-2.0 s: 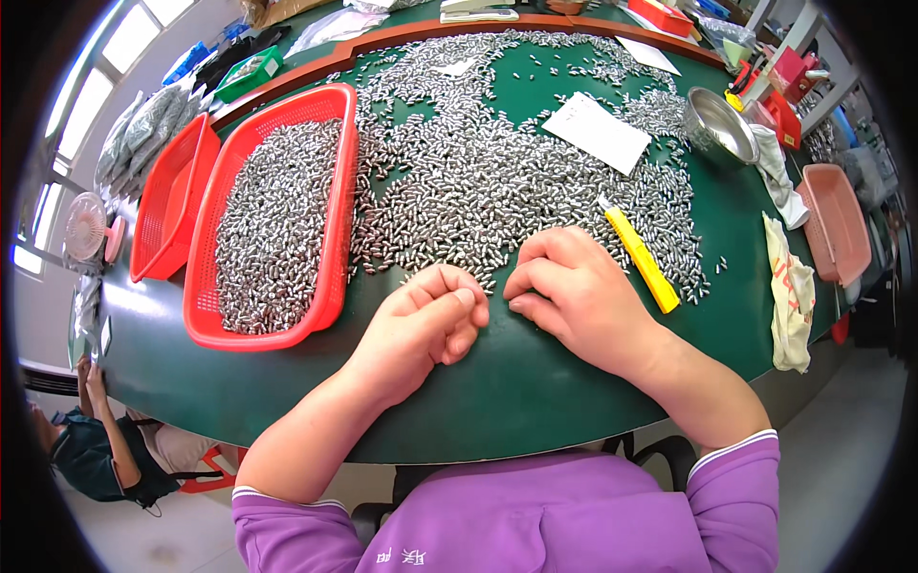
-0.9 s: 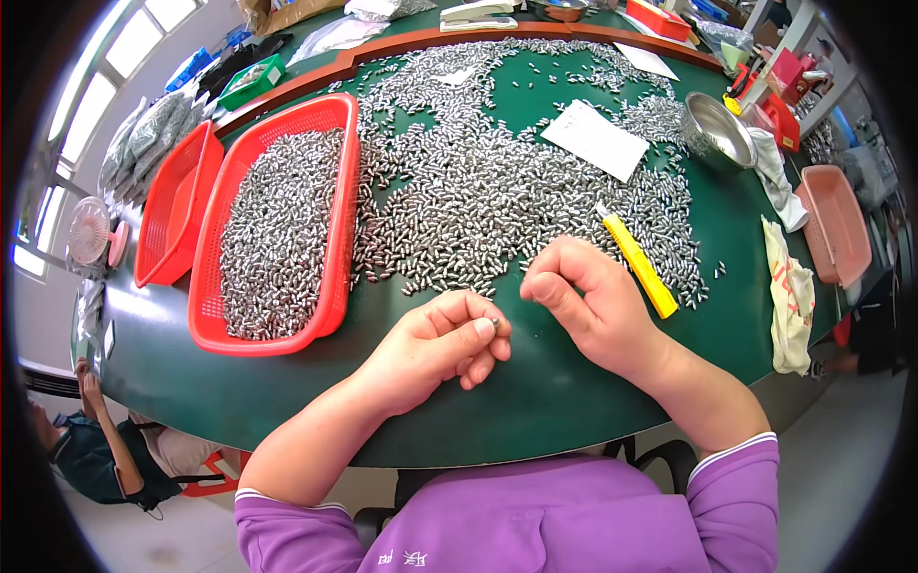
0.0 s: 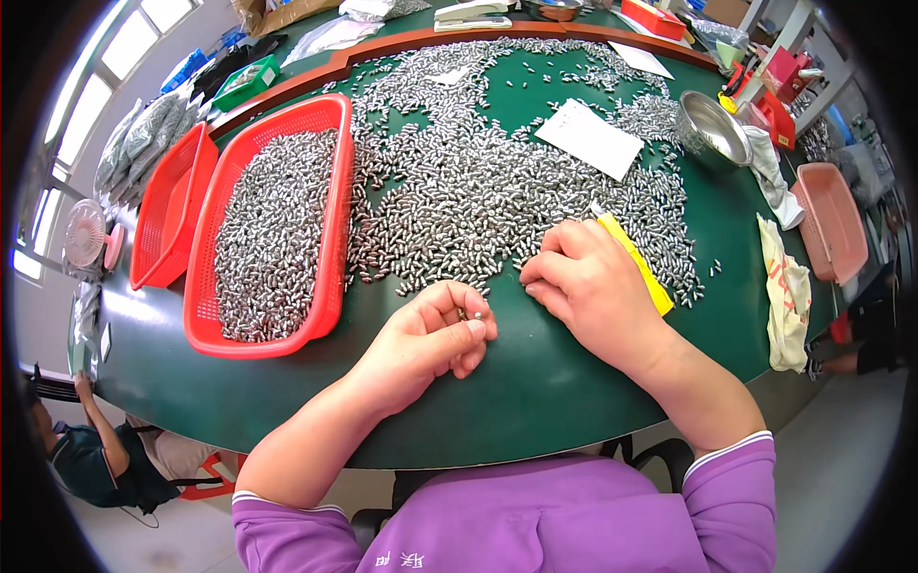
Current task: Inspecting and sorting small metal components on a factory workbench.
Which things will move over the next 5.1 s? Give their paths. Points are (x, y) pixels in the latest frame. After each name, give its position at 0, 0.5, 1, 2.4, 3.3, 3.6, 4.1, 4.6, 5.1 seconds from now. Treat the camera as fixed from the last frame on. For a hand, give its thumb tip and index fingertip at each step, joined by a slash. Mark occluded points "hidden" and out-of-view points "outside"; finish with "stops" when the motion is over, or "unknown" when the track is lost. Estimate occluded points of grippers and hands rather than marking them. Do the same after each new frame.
yellow utility knife: (635, 259) (635, 259) (635, 259) (635, 259) (635, 259) (635, 259) (635, 259) (635, 259) (618, 240)
handful of small silver metal pieces: (466, 315) (470, 320) hidden (461, 312) (473, 324) (493, 329) hidden hidden hidden
left hand: (480, 321)/(483, 311) (484, 323)/(493, 319) (490, 325)/(494, 331) (470, 320)/(487, 306) (488, 329)/(492, 325) (489, 328)/(494, 331) (477, 313)/(492, 324) (460, 313)/(474, 311) (456, 326)/(454, 323)
right hand: (537, 290)/(538, 280) (510, 324)/(507, 311) (504, 328)/(493, 304) (540, 283)/(538, 274) (507, 327)/(502, 314) (502, 335)/(498, 312) (508, 325)/(499, 310) (499, 323)/(484, 306) (573, 246)/(580, 223)

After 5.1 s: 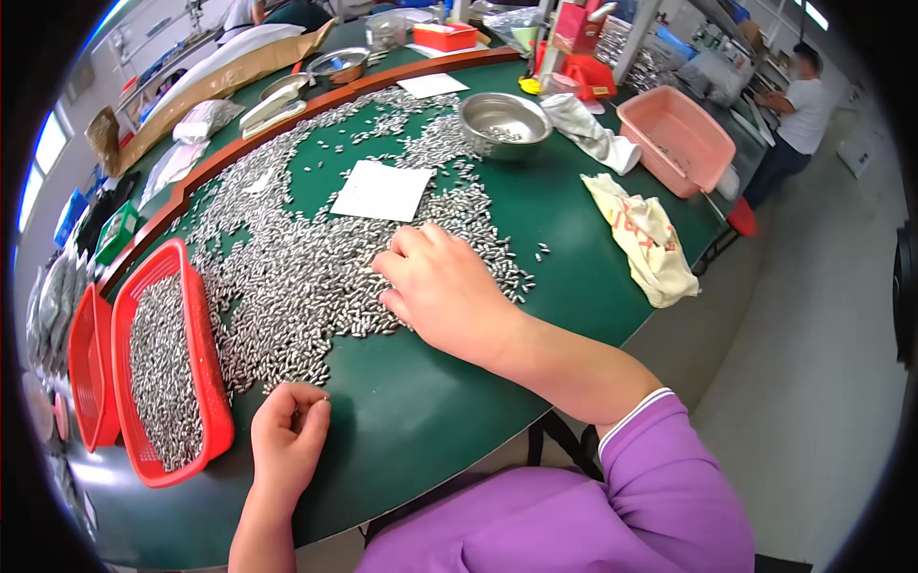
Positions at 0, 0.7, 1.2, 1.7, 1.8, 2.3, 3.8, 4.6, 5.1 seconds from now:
yellow utility knife: (406, 282) (369, 270) (372, 341) (378, 403) (379, 407) (380, 402) (416, 305) stops
handful of small silver metal pieces: hidden hidden hidden (347, 409) (348, 408) (349, 407) (326, 393) (322, 404) (328, 393)
left hand: (322, 405)/(318, 403) (328, 418)/(319, 411) (322, 420)/(316, 416) (343, 420)/(332, 418) (344, 420)/(332, 419) (344, 420)/(334, 419) (318, 395)/(323, 392) (332, 404)/(334, 400) (325, 398)/(331, 394)
right hand: (387, 298)/(384, 276) (378, 295)/(378, 269) (350, 388)/(351, 373) (372, 407)/(362, 393) (373, 413)/(366, 398) (372, 408)/(368, 395) (344, 388)/(331, 378) (343, 394)/(326, 386) (348, 385)/(329, 378)

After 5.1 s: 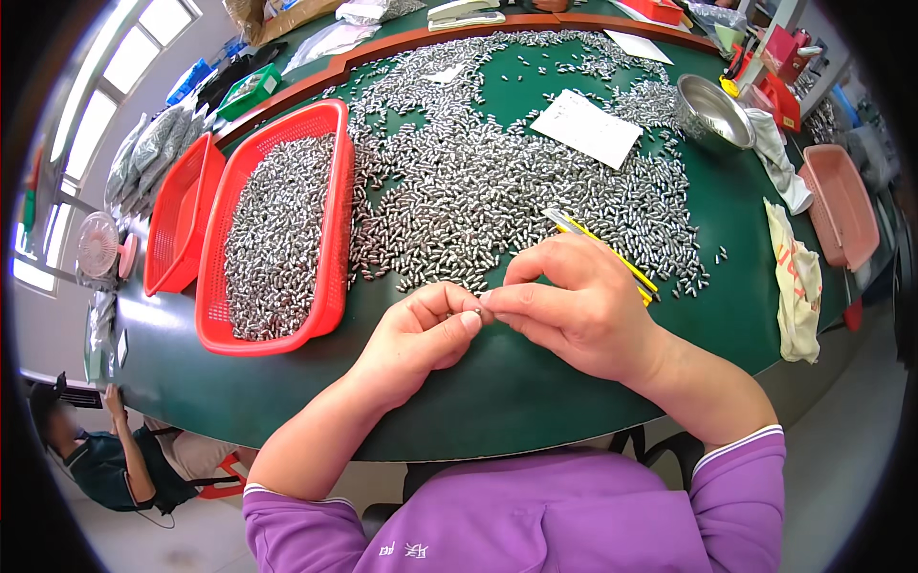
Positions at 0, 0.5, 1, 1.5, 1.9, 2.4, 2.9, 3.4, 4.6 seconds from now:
yellow utility knife: (608, 252) (608, 252) (608, 252) (608, 252) (608, 252) (608, 252) (608, 252) (608, 252) (532, 323)
handful of small silver metal pieces: (479, 311) (439, 301) (441, 297) (444, 293) (480, 321) hidden hidden hidden (474, 318)
left hand: (474, 315)/(480, 313) (427, 283)/(455, 279) (448, 288)/(461, 289) (462, 295)/(471, 294) (489, 325)/(493, 327) (461, 317)/(467, 312) (436, 302)/(443, 307) (446, 310)/(454, 308) (467, 329)/(458, 317)
right hand: (510, 311)/(497, 296) (513, 308)/(497, 295) (506, 315)/(507, 303) (511, 317)/(509, 299) (502, 327)/(497, 313) (487, 329)/(468, 308) (479, 323)/(476, 305) (485, 320)/(482, 303) (533, 337)/(533, 306)

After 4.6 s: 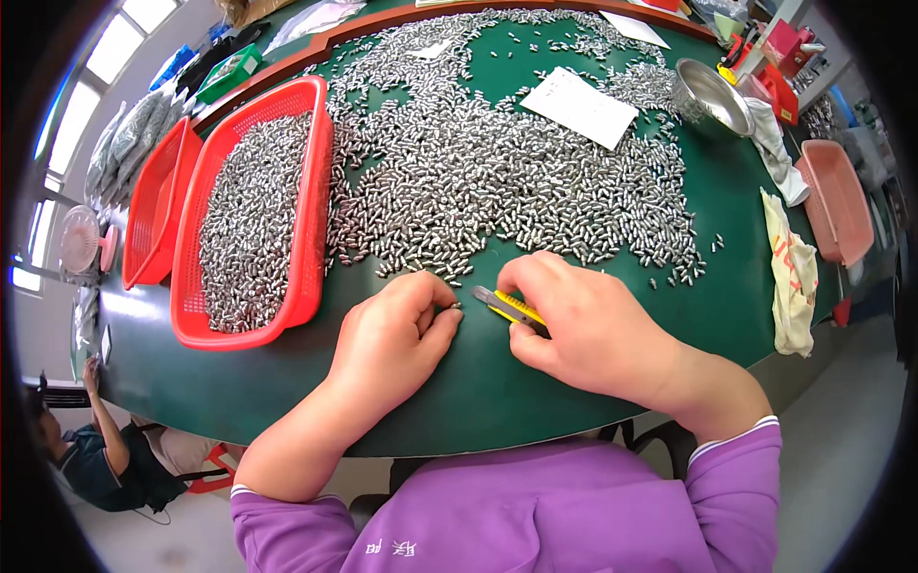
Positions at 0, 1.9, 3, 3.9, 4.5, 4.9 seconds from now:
yellow utility knife: (519, 311) (491, 316) hidden (583, 237) stops
handful of small silver metal pieces: (458, 305) (458, 305) hidden (439, 321) (470, 301) (460, 292)
left hand: (451, 317)/(441, 305) (446, 315)/(433, 314) (415, 273)/(422, 275) (440, 302)/(459, 290) (464, 300)/(471, 304) (448, 286)/(468, 299)
right hand: (520, 325)/(520, 293) (503, 335)/(504, 316) (515, 256)/(500, 238) (488, 296)/(483, 282) (483, 302)/(463, 262) (500, 275)/(477, 266)

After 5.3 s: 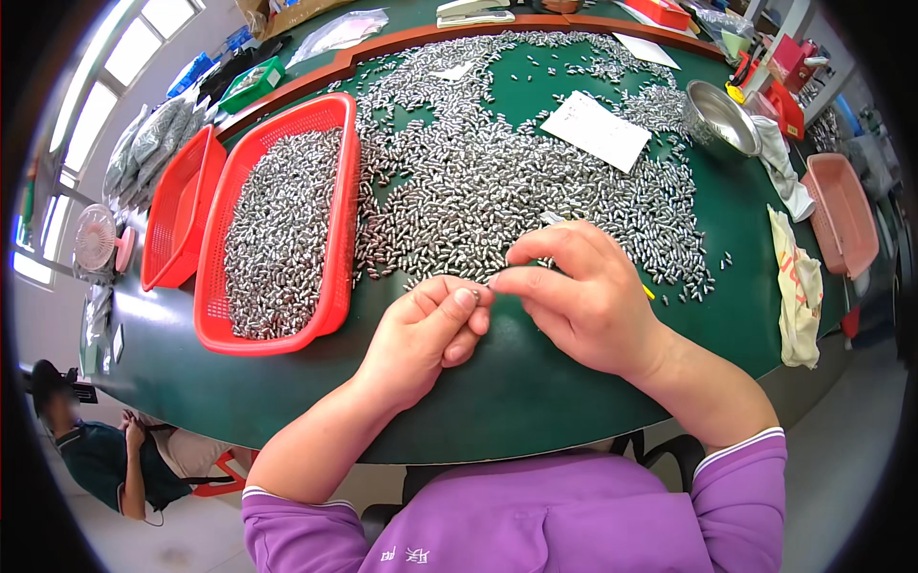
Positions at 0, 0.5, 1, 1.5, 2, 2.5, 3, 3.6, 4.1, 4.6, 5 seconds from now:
handful of small silver metal pieces: (475, 294) (478, 304) (481, 314) (490, 307) (456, 309) (461, 313) (466, 316) (470, 323) (445, 300) (477, 310) (484, 310)
left hand: (463, 289)/(484, 301) (445, 278)/(462, 276) (485, 311)/(494, 314) (486, 310)/(496, 316) (454, 286)/(477, 289) (467, 296)/(477, 299) (483, 313)/(488, 311) (472, 302)/(483, 307) (441, 290)/(453, 274) (484, 309)/(489, 310) (485, 309)/(488, 313)
right hand: (527, 293)/(502, 280) (512, 308)/(509, 295) (506, 321)/(506, 304) (510, 312)/(503, 296) (521, 285)/(505, 265) (510, 300)/(511, 285) (499, 321)/(487, 300) (507, 313)/(499, 296) (507, 315)/(498, 297) (509, 308)/(515, 296) (507, 309)/(505, 296)

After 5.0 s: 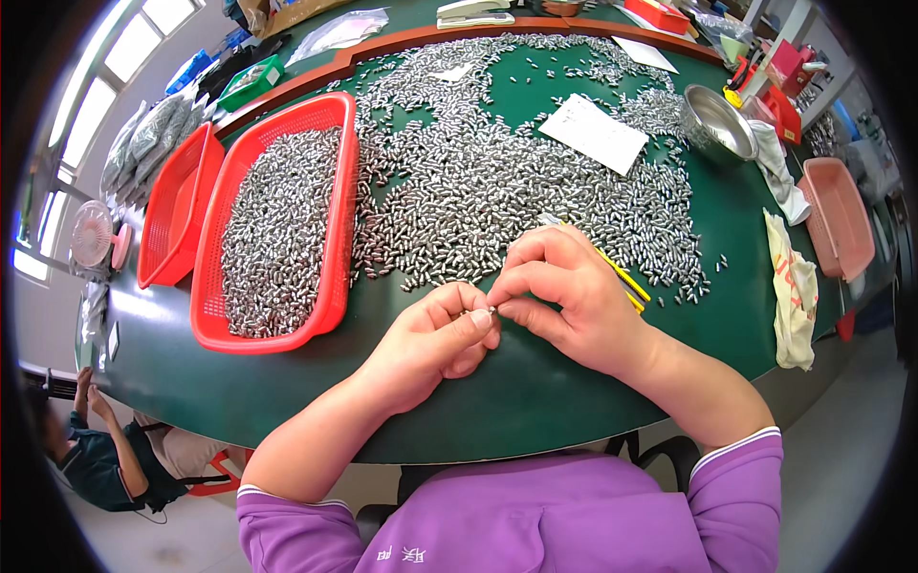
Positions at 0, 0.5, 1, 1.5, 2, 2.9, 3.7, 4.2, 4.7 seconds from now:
yellow utility knife: (605, 262) (605, 262) (605, 262) (568, 234) (558, 245) (582, 271) (526, 345) stops
left hand: (482, 309)/(485, 313) (479, 307)/(487, 310) (474, 304)/(486, 309) (418, 277)/(436, 277) (305, 240)/(300, 237) (460, 320)/(454, 313) (461, 337)/(459, 331) (466, 338)/(455, 339) (464, 337)/(453, 336)
right hand: (504, 310)/(502, 297) (513, 303)/(507, 289) (515, 297)/(506, 286) (581, 244)/(588, 217) (559, 251)/(573, 228) (569, 278)/(584, 255) (528, 356)/(516, 334) (517, 356)/(518, 341) (516, 351)/(509, 337)

